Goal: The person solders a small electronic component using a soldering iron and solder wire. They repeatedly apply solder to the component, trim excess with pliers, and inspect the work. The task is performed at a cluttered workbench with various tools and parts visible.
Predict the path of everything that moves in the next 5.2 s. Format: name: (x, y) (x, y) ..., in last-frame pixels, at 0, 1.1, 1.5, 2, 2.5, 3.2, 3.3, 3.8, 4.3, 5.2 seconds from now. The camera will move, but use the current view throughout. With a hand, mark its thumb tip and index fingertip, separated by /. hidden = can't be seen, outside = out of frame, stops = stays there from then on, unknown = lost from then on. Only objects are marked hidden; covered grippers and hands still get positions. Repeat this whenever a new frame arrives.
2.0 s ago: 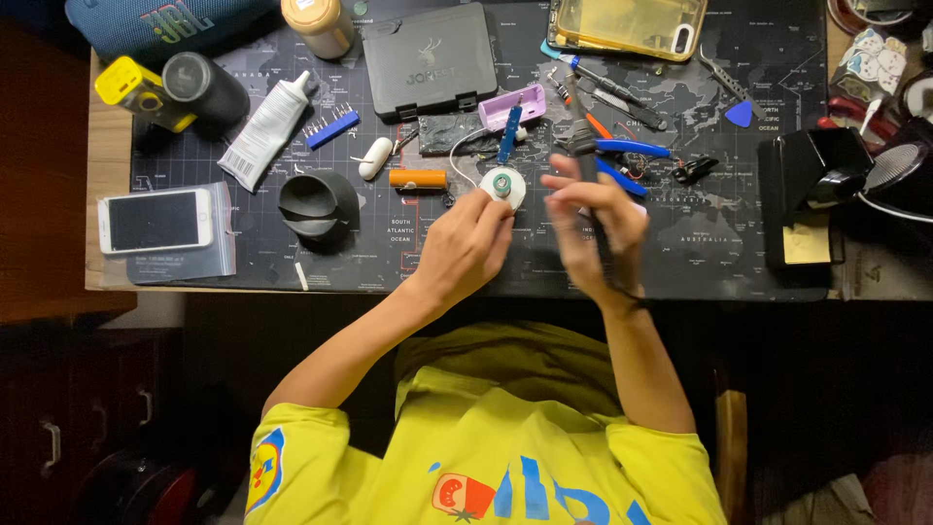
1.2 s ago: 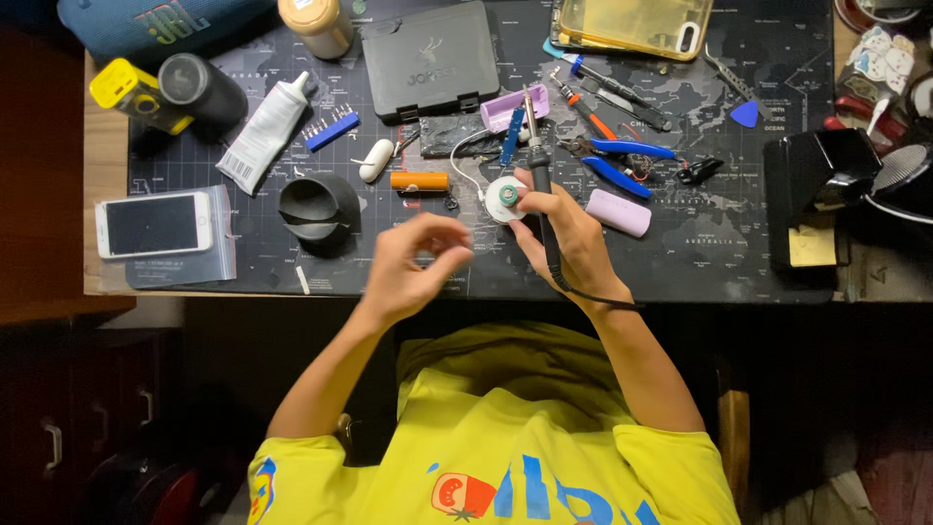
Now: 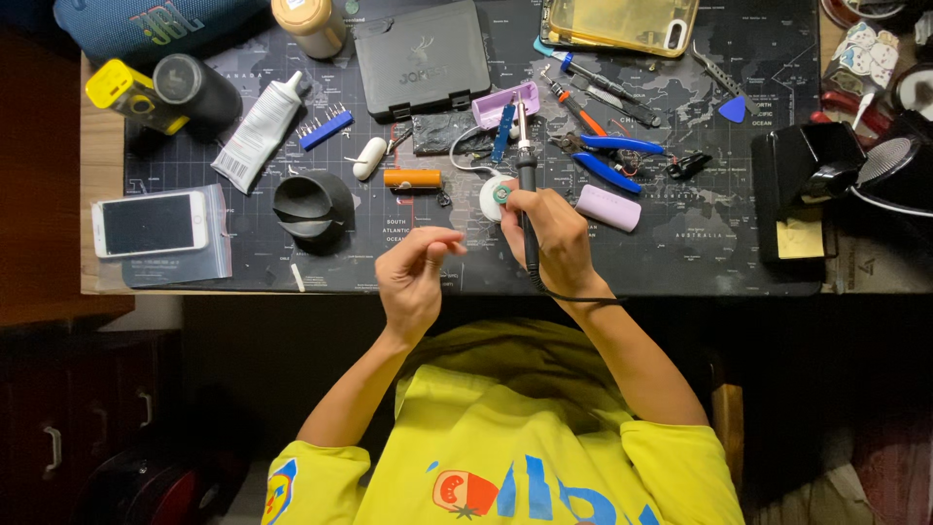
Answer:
black soldering iron: (526, 175) (610, 203) (608, 225) (597, 233) (604, 237) (637, 205) (617, 202) (603, 214) stops
left hand: (441, 243)/(460, 238) (485, 191)/(486, 183) (474, 188)/(474, 191) (482, 188)/(474, 193) (485, 190)/(477, 196) (489, 189)/(472, 194) (493, 187)/(476, 192) (494, 185)/(483, 188) (493, 184)/(482, 188) (488, 175)/(484, 177)
right hand: (506, 202)/(509, 210) (650, 246)/(606, 213) (619, 209)/(621, 226) (588, 228)/(600, 229) (593, 240)/(604, 231) (639, 199)/(648, 195) (608, 194)/(620, 195) (588, 207)/(599, 208) stops

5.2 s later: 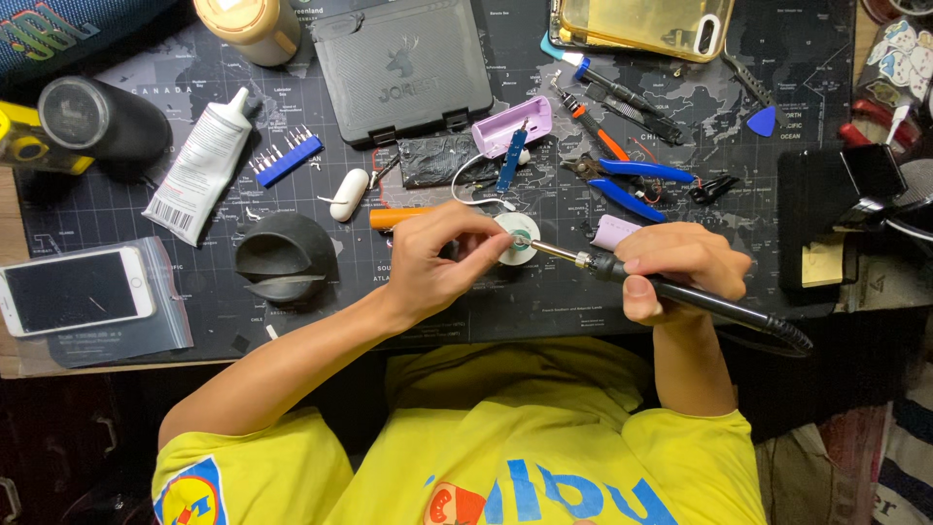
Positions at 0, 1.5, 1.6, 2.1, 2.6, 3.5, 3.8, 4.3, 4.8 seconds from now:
left hand: (506, 234)/(502, 237) (492, 250)/(496, 247) (491, 250)/(495, 247) (489, 248)/(497, 245) (484, 249)/(492, 241) stops

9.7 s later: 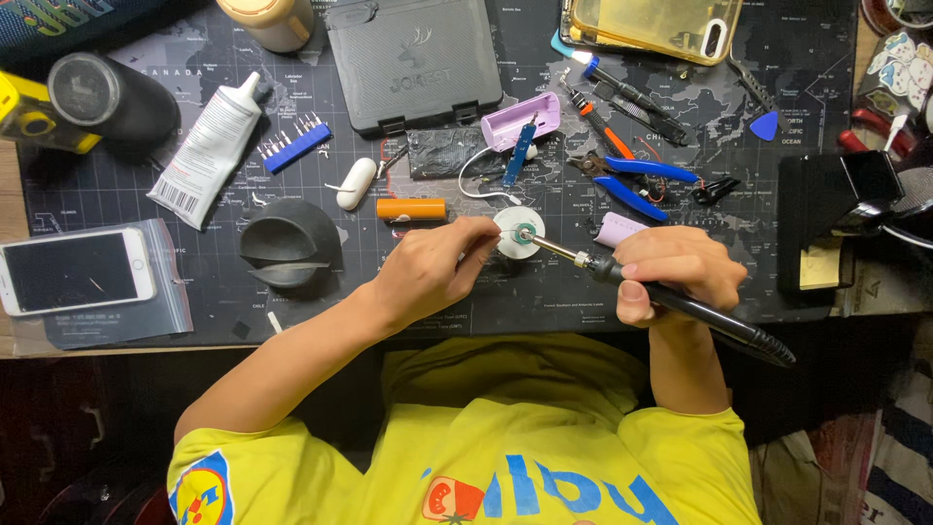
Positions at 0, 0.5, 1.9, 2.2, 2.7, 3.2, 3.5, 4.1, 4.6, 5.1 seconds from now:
black soldering iron: (637, 283) (638, 282) (833, 251) (828, 256) (823, 249) (811, 235) (814, 239) (792, 245) (843, 263) (836, 259)
left hand: (488, 238)/(499, 232) (483, 235)/(492, 229) (389, 244)/(381, 227) (376, 250)/(377, 242) (322, 183)/(328, 179) (323, 128)/(321, 146) (372, 194)/(355, 178) (372, 186)/(344, 198) (471, 166)/(453, 144) (529, 159)/(531, 100)
right hand: (617, 277)/(627, 274) (619, 276)/(628, 272) (874, 296)/(923, 243) (866, 298)/(912, 249) (867, 279)/(904, 241) (848, 261)/(874, 209) (850, 263)/(862, 210) (836, 281)/(866, 242) (893, 286)/(867, 267) (890, 284)/(870, 264)

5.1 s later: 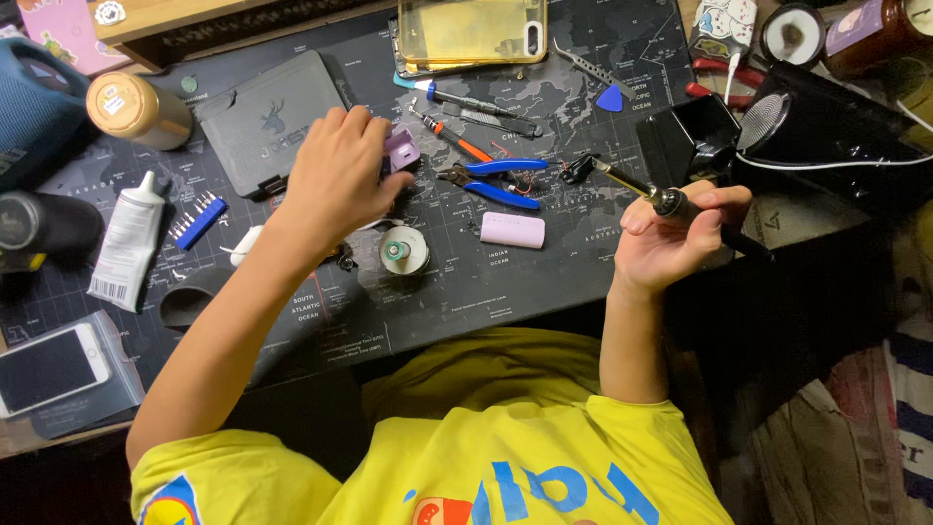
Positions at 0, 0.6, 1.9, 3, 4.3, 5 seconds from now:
black soldering iron: (678, 206) (677, 200) (674, 198) (675, 201) (674, 198) (712, 199)
open purple casing with blue circuit board: (397, 152) (312, 188) hidden (314, 184) stops
left hand: (401, 182)/(382, 133) (324, 202)/(310, 173) (425, 99)/(397, 92) (444, 198)/(451, 203) (430, 209)/(432, 203) (508, 100)/(497, 95)

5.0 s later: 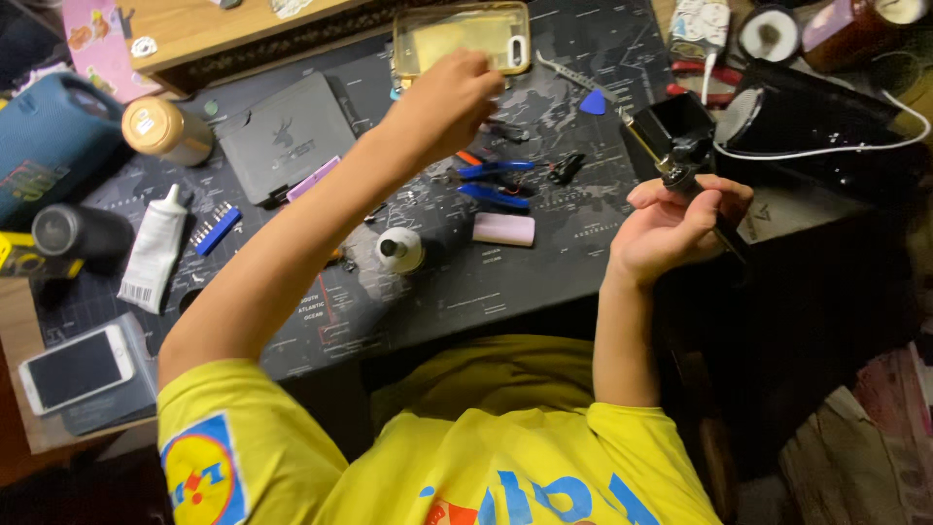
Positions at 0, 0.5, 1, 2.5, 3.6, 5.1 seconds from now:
curved metal tweezers: (571, 76) hidden hidden (397, 175) (415, 159) (419, 150)
left hand: (495, 105)/(484, 101) (587, 69)/(588, 60) (406, 31)/(401, 16) (384, 172)/(396, 181) (394, 161)/(411, 174) (416, 158)/(418, 162)

